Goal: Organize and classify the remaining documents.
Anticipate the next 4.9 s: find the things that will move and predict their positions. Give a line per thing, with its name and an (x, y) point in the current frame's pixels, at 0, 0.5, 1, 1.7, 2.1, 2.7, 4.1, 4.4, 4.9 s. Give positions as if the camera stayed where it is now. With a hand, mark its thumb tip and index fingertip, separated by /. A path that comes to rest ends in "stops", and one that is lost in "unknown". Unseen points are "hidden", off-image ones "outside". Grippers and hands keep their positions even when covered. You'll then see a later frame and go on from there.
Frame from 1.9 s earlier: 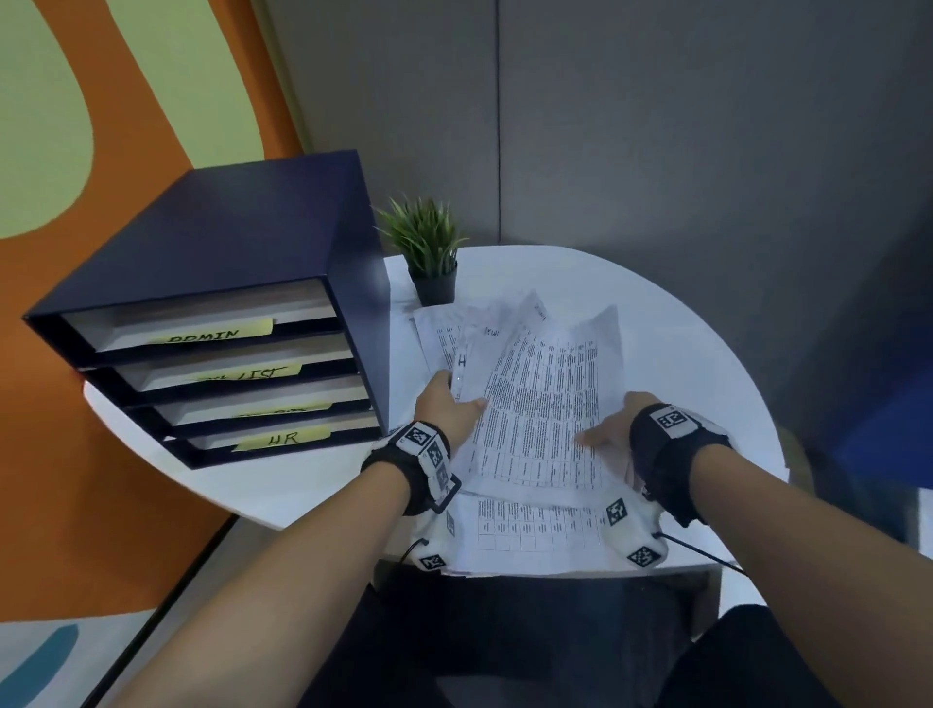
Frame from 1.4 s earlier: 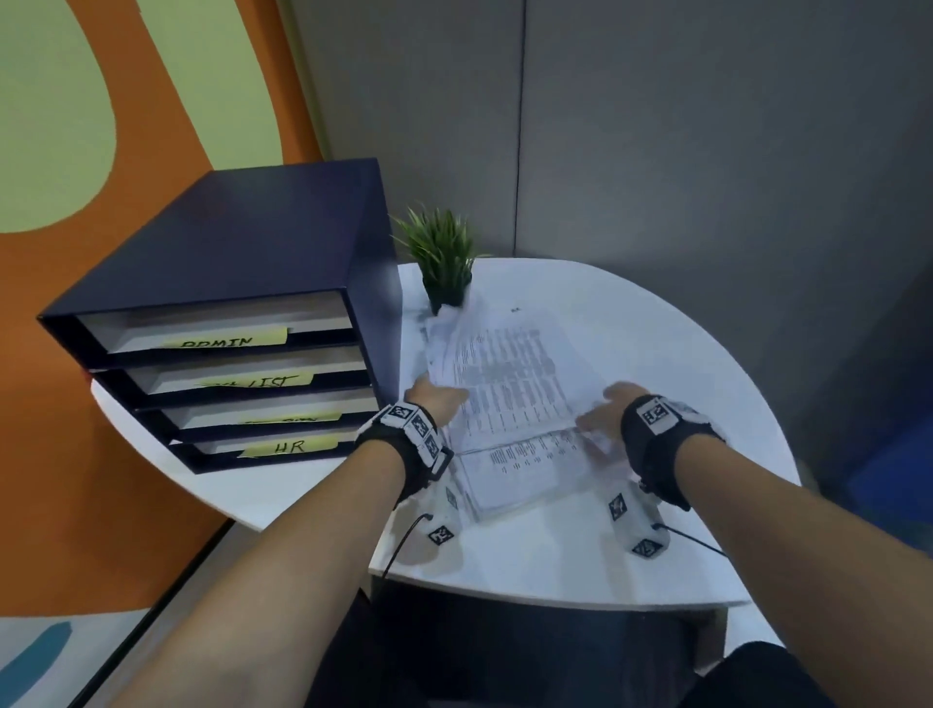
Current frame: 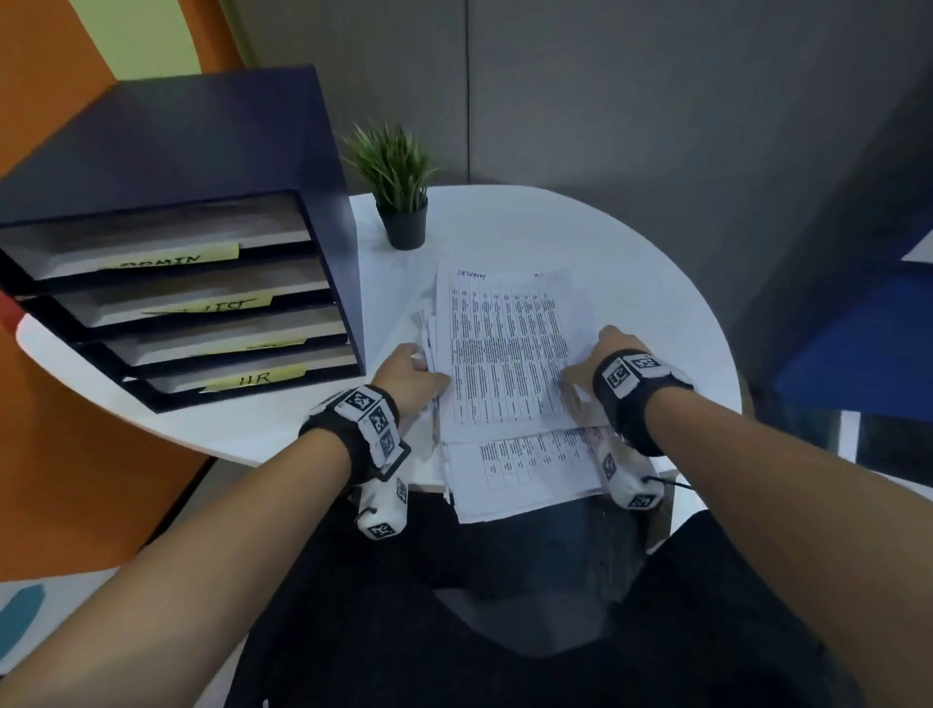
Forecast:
printed security documents: (510, 355) (501, 350) (498, 359) (502, 360) (499, 356) (510, 342) (132, 451) (143, 439) (155, 481)
stack of printed papers: (525, 470) (532, 479) (533, 463) (511, 290) stops
left hand: (448, 377)/(421, 345) (450, 385)/(443, 359) (440, 376)/(417, 357) (447, 392)/(423, 373) (438, 379)/(435, 380) (441, 379)/(427, 387) outside/(30, 455) outside/(27, 433) outside
right hand: (564, 381)/(599, 359) (536, 387)/(584, 378) (538, 393)/(586, 380) (554, 391)/(601, 361) (550, 382)/(596, 359) (572, 361)/(582, 341) (229, 484)/(254, 459) (251, 478)/(268, 468) (285, 475)/(309, 450)

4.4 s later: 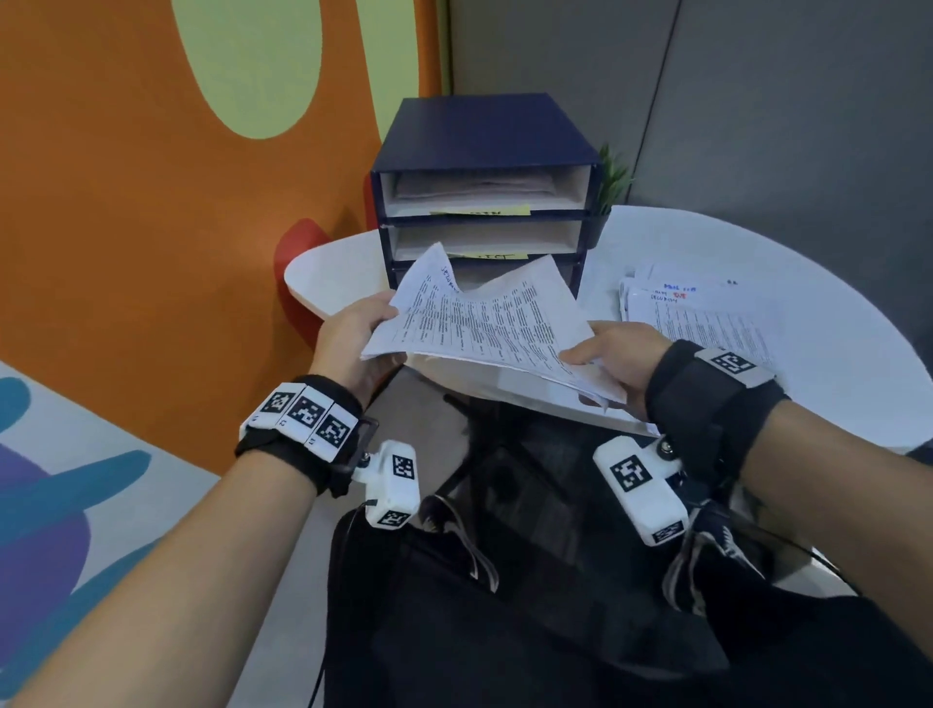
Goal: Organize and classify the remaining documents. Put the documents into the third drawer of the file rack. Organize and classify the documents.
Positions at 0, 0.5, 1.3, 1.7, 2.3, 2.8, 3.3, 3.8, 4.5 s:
printed security documents: (487, 321) (483, 356) (498, 307) (482, 278) (485, 281) (485, 281) hidden hidden hidden
printed security documents: (707, 330) (707, 330) (707, 330) (707, 330) (707, 330) (707, 330) (707, 330) (737, 369) (722, 366)
left hand: (394, 317)/(415, 304) (399, 323)/(414, 287) (456, 329)/(455, 324) (405, 269)/(408, 277) (479, 330)/(461, 285) (478, 351)/(480, 298) (563, 319)/(547, 296) (677, 398)/(625, 358) (650, 372)/(630, 367)
right hand: (563, 359)/(561, 361) (565, 373)/(566, 365) (559, 314)/(562, 312) (533, 293)/(539, 285) (512, 343)/(498, 297) (539, 355)/(519, 299) (646, 325)/(643, 328) (767, 414)/(816, 411) (732, 416)/(788, 407)

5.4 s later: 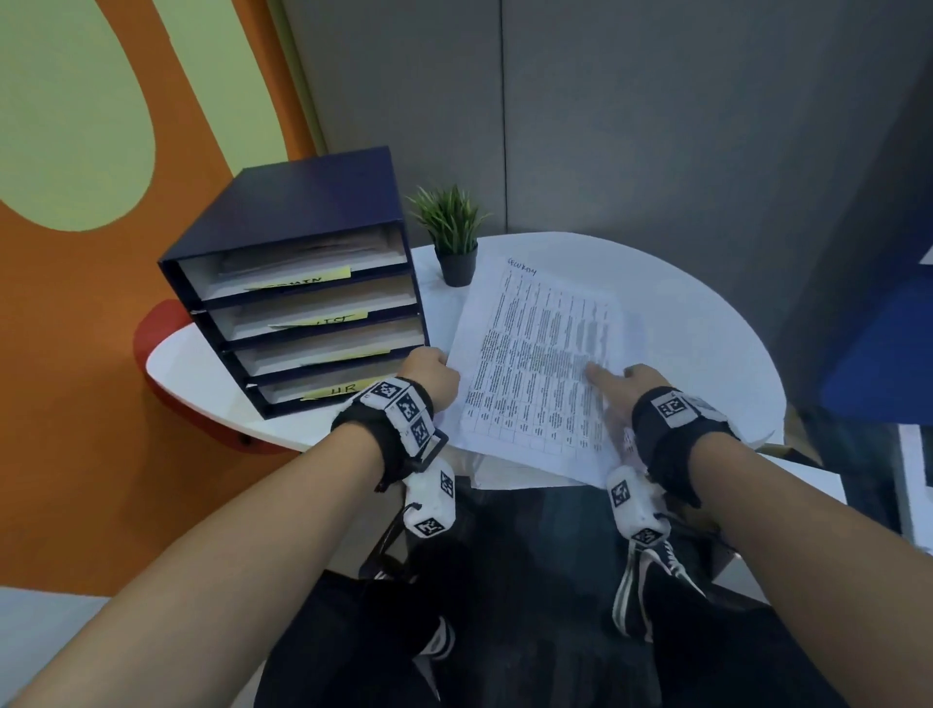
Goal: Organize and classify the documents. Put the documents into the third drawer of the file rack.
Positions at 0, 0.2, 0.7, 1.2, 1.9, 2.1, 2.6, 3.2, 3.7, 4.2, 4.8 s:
printed security documents: (536, 371) (523, 360) (437, 420) (328, 415) (317, 346) (321, 348) (324, 346) (319, 347) (323, 346) hidden hidden
stack of printed papers: (525, 476) (525, 476) (525, 476) (525, 476) (525, 476) (525, 476) (525, 476) (525, 476) (525, 476) (573, 400) (563, 404)
left hand: (446, 375)/(453, 381) (433, 377)/(440, 383) (342, 450)/(352, 457) (229, 455)/(243, 465) (216, 388)/(230, 385) (237, 395)/(241, 397) (261, 396)/(272, 384) (324, 389)/(324, 376) (458, 397)/(440, 382) (531, 437)/(470, 405) (513, 442)/(494, 434)
right hand: (588, 366)/(618, 383) (576, 365)/(581, 367) (492, 414)/(481, 392) (385, 421)/(379, 410) (367, 363)/(391, 333) (370, 381)/(382, 357) (359, 362)/(362, 336) (364, 368)/(375, 335) (550, 390)/(554, 378) (625, 447)/(667, 412) (604, 424)/(630, 404)

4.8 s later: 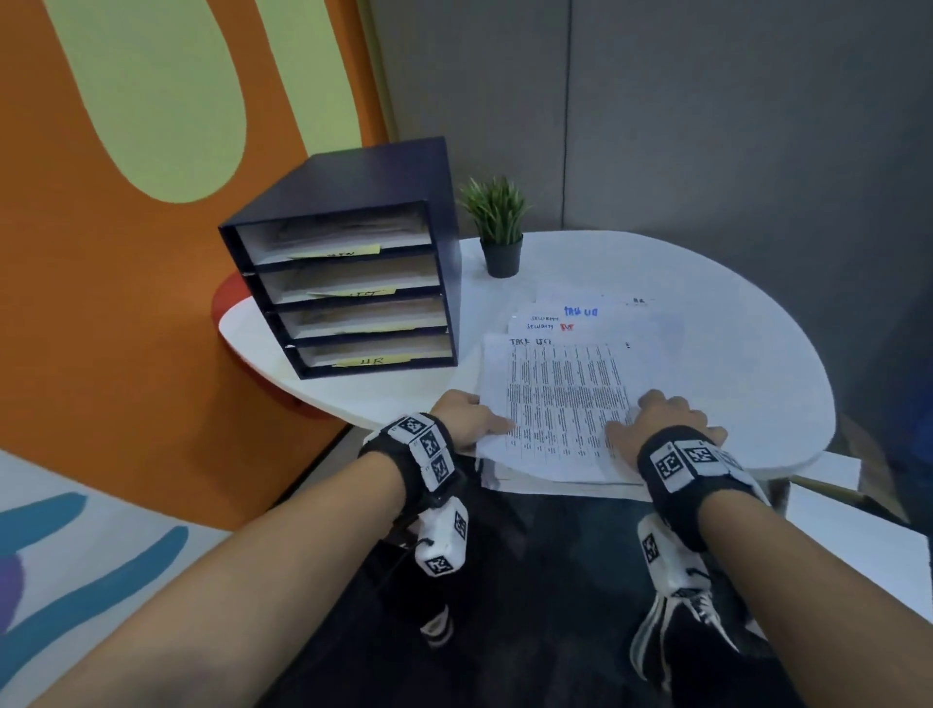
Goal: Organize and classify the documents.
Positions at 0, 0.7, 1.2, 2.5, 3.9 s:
sheaf of printed documents: hidden hidden hidden (552, 378) (438, 250)
stack of printed papers: (569, 397) (615, 370) (607, 375) (632, 370) (610, 371)
left hand: (513, 428)/(499, 419) (576, 379)/(580, 377) (567, 394)/(522, 369) (544, 352)/(543, 346) (356, 248)/(374, 245)
right hand: (613, 424)/(648, 409) (566, 444)/(585, 384) (671, 361)/(659, 382) (609, 408)/(603, 354) (515, 431)/(526, 386)

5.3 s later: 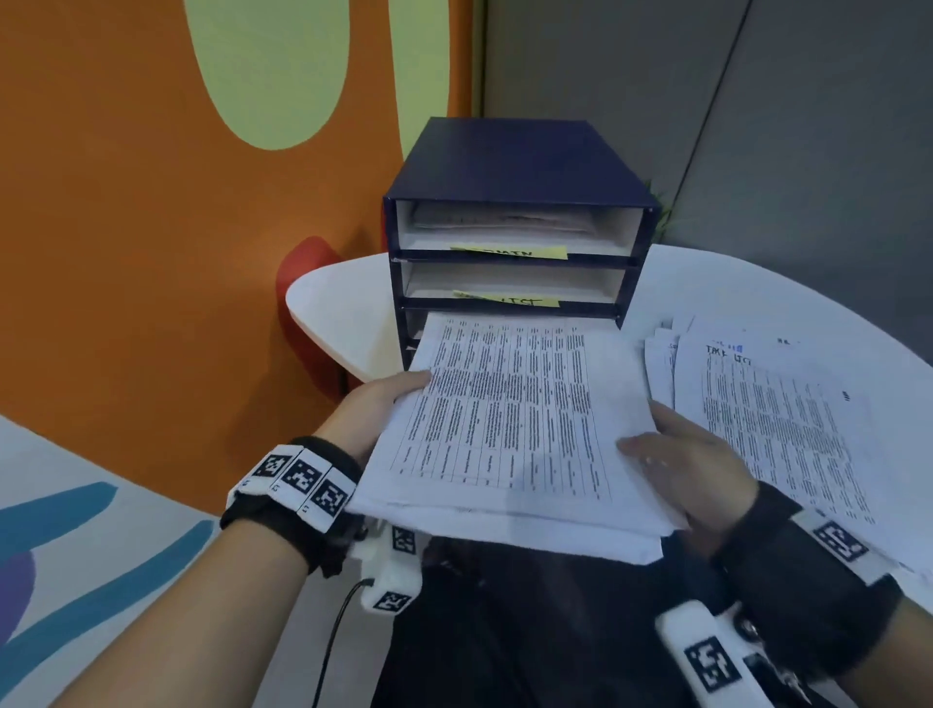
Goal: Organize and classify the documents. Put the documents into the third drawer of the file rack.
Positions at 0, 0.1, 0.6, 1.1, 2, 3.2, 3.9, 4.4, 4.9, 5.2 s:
sheaf of printed documents: (513, 426) (510, 402) (495, 330) (514, 327) hidden hidden hidden hidden hidden hidden
printed table sheet: hidden hidden hidden hidden hidden (859, 291) (720, 441) (605, 444) (547, 376) (525, 354)
left hand: (429, 377)/(449, 395) (431, 374)/(452, 397) (381, 316)/(391, 342) (503, 342)/(504, 344) (684, 413)/(689, 424) (726, 265)/(745, 282) (599, 428)/(615, 441) (471, 437)/(483, 454) (460, 379)/(465, 392) (471, 373)/(468, 365)
right hand: (623, 449)/(599, 412) (613, 420)/(592, 391) (539, 331)/(547, 333) (611, 363)/(617, 351) (837, 521)/(847, 489) (880, 427)/(832, 419) (801, 479)/(776, 437) (701, 479)/(669, 427) (619, 401)/(604, 364) (592, 387)/(595, 390)

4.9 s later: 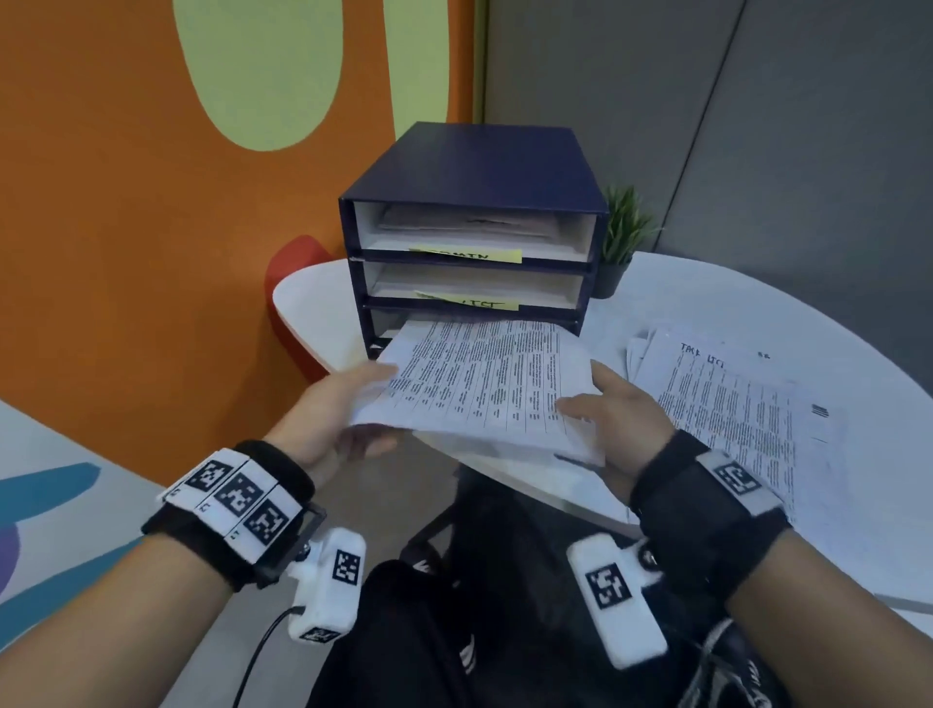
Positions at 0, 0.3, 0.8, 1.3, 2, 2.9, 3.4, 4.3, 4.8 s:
printed table sheet: (484, 377) (471, 355) (473, 327) hidden hidden hidden hidden hidden hidden
stack of printed papers: (729, 416) (729, 416) (729, 416) (734, 438) (761, 455) (777, 459) (782, 479) (788, 478) (768, 476)
left hand: (399, 377)/(409, 390) (419, 372)/(420, 365) (454, 353)/(449, 339) (671, 451)/(625, 415) (666, 453)/(671, 465) (741, 476)/(735, 473) (717, 440)/(677, 427) (761, 442)/(750, 451) (660, 418)/(661, 411)
right hand: (556, 405)/(547, 368) (537, 390)/(542, 394) (541, 366)/(549, 351) (837, 532)/(839, 500) (860, 525)/(883, 505) (805, 523)/(813, 506) (817, 550)/(885, 539) (808, 548)/(863, 520) (803, 547)/(850, 513)

